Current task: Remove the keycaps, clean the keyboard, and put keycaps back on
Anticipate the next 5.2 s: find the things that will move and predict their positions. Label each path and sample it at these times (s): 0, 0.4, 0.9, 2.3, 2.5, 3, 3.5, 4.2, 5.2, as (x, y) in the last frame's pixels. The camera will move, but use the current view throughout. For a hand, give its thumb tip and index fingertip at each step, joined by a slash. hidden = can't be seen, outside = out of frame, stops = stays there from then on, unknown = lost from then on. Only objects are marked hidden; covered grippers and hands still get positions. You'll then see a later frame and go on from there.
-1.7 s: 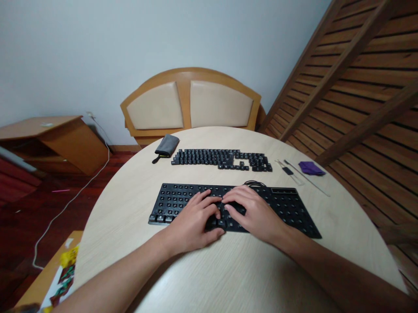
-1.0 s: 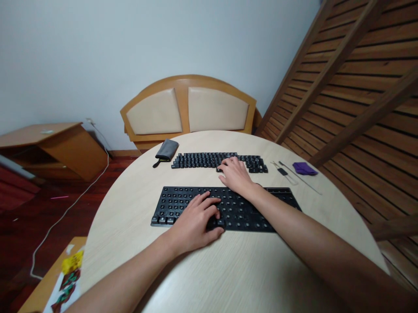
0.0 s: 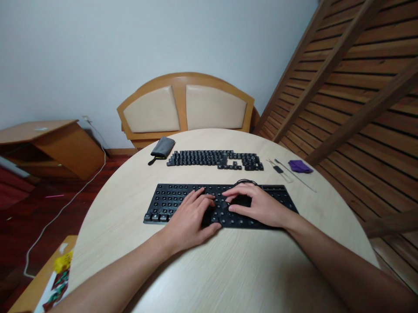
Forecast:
black keycap: (226, 203) (221, 214) (219, 212) (220, 212) (220, 212) (221, 211) (223, 212) (224, 217) (221, 221)
left hand: (218, 226)/(215, 209) (218, 217)/(222, 212) (214, 216)/(217, 212) (215, 215)/(219, 211) (215, 215)/(218, 210) (219, 217)/(220, 210) (211, 212)/(216, 208) (212, 212)/(216, 210) (214, 218)/(217, 211)
right hand: (228, 208)/(222, 197) (224, 216)/(217, 202) (237, 218)/(214, 201) (233, 197)/(220, 191) (236, 196)/(223, 189) (224, 215)/(219, 207) (226, 217)/(221, 211) (226, 222)/(221, 216) (224, 225)/(224, 223)

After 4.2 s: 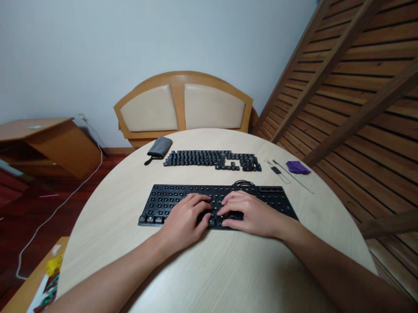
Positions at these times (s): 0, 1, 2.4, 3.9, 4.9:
black keyboard: (219, 207) (219, 207) (219, 207) (205, 207) (203, 205)
black keycap: (220, 219) (218, 223) (218, 223) (205, 223) hidden
black keycap: (217, 167) (217, 167) (217, 167) (214, 169) (212, 208)
left hand: (209, 214)/(213, 211) (211, 220)/(214, 212) (218, 226)/(218, 221) (205, 229)/(200, 221) (209, 211)/(212, 208)
right hand: (222, 224)/(218, 218) (221, 227)/(221, 225) (225, 224)/(226, 229) (215, 171)/(213, 169) (215, 212)/(215, 210)

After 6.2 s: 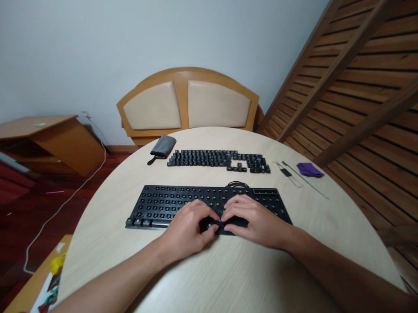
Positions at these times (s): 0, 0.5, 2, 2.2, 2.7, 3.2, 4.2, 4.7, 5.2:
black keycap: (229, 169) (229, 169) (229, 169) (229, 169) (229, 169) (229, 169) (229, 169) (228, 173) (237, 178)
right hand: (226, 229)/(222, 223) (226, 225)/(220, 222) (225, 229)/(223, 229) (225, 229)/(224, 226) (223, 229)/(224, 227) (225, 230)/(223, 225) (232, 178)/(228, 170) (228, 174)/(223, 173) (245, 176)/(237, 172)

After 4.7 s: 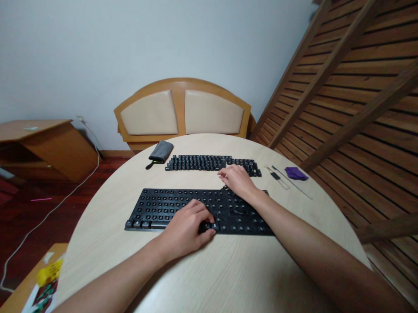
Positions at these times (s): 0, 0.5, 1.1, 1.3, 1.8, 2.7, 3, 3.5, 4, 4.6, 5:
black keycap: (223, 177) (231, 182) (227, 188) (228, 216) (225, 225) stops
left hand: (212, 231)/(213, 226) (212, 231)/(212, 227) (215, 231)/(214, 222) (217, 232)/(215, 219) (219, 233)/(217, 225) (221, 229)/(220, 227) stops
right hand: (223, 177)/(218, 176) (238, 179)/(231, 176) (229, 191)/(229, 188) (227, 221)/(229, 216) (225, 233)/(227, 226) (228, 237)/(226, 226) (227, 234)/(226, 227) stops

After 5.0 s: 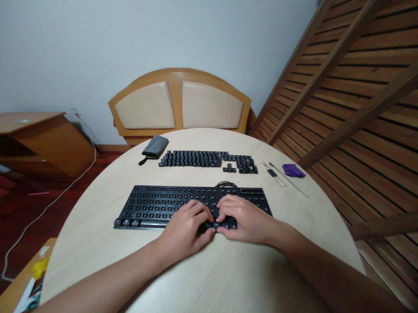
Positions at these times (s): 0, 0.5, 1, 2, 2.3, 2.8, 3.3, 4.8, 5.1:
black keyboard: (197, 208) (197, 208) (197, 208) (169, 203) (173, 201) stops
black keycap: (225, 170) (225, 170) (225, 170) (224, 169) (224, 169) (205, 194) (202, 209) (193, 213) (194, 214)
left hand: (211, 228)/(212, 226) (211, 229)/(212, 227) (210, 230)/(211, 226) (185, 219)/(179, 217) (185, 219)/(181, 216) (192, 207)/(189, 205) (197, 215)/(202, 209) (189, 218)/(195, 212) (190, 218)/(195, 215)
right hand: (219, 229)/(219, 226) (219, 229)/(219, 226) (218, 231)/(217, 227) (225, 173)/(222, 168) (225, 171)/(222, 170) (208, 196)/(202, 190) (202, 216)/(205, 209) (204, 226)/(198, 213) (204, 226)/(198, 213)

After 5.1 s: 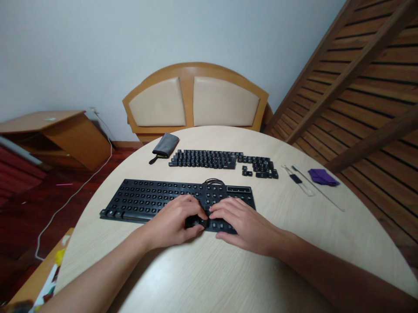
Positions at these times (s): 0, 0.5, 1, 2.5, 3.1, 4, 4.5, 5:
right hand: (217, 236)/(210, 221) (216, 237)/(210, 221) (216, 235)/(209, 225) (220, 236)/(210, 232) (219, 233)/(207, 228) (218, 234)/(207, 227) (219, 233)/(209, 227) (232, 197)/(226, 194)

